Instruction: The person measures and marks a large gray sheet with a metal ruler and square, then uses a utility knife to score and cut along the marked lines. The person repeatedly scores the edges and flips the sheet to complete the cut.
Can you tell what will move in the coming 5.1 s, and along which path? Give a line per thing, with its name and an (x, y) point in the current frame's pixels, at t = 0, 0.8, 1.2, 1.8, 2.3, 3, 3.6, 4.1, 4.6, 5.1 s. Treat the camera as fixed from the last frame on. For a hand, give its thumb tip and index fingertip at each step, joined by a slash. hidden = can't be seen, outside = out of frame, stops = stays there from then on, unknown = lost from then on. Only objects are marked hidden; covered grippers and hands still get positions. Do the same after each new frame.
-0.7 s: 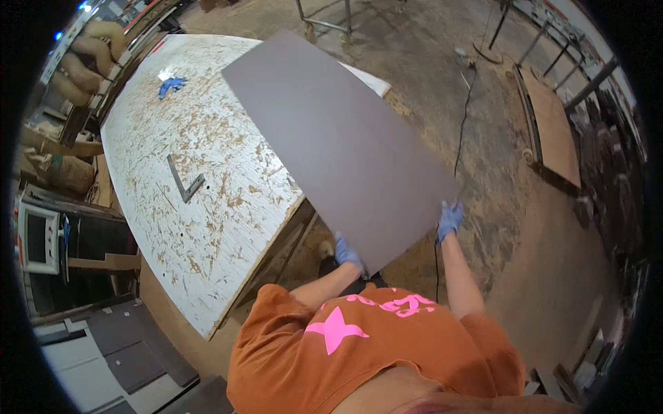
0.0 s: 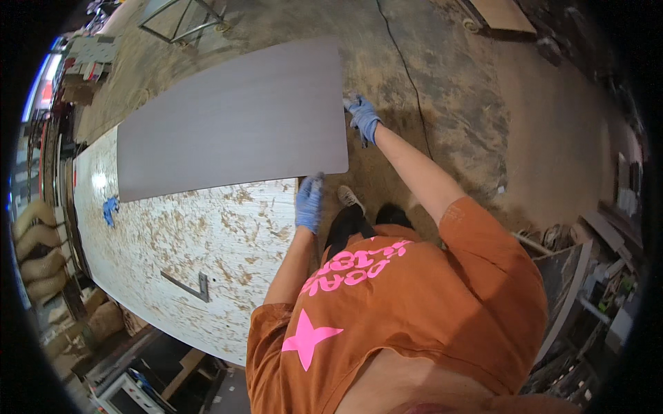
utility knife: (349, 106) (342, 120) (338, 105) (339, 102) (336, 89) (334, 63) (346, 38) (339, 60) (345, 91) (349, 126)
left hand: (315, 179)/(318, 175) (238, 145)/(223, 145) stops
right hand: (340, 103)/(346, 98) (351, 136)/(349, 119) (348, 121)/(346, 105) (347, 116)/(347, 102) (344, 101)/(343, 89) (339, 76)/(340, 69) (344, 45)/(347, 42) (345, 71)/(334, 63) (356, 110)/(344, 102) (359, 139)/(345, 129)

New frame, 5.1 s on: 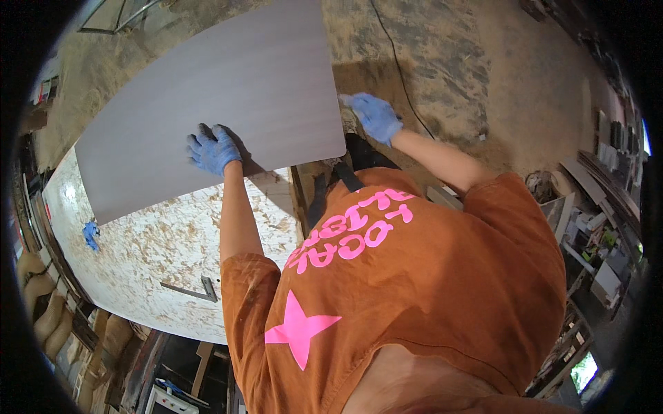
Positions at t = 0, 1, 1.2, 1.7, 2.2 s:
large gray sheet: (219, 106) (202, 110) (196, 105) (195, 117) (195, 117)
utility knife: (350, 101) (226, 212) (214, 243) (216, 268) (216, 268)
left hand: (217, 128)/(199, 128) (238, 212)/(239, 207) (228, 243)/(222, 241) (261, 160)/(232, 146) (289, 126)/(252, 113)
right hand: (356, 111)/(340, 100) (309, 162)/(294, 133) (335, 122)/(334, 103) (363, 107)/(370, 90) (432, 133)/(436, 129)

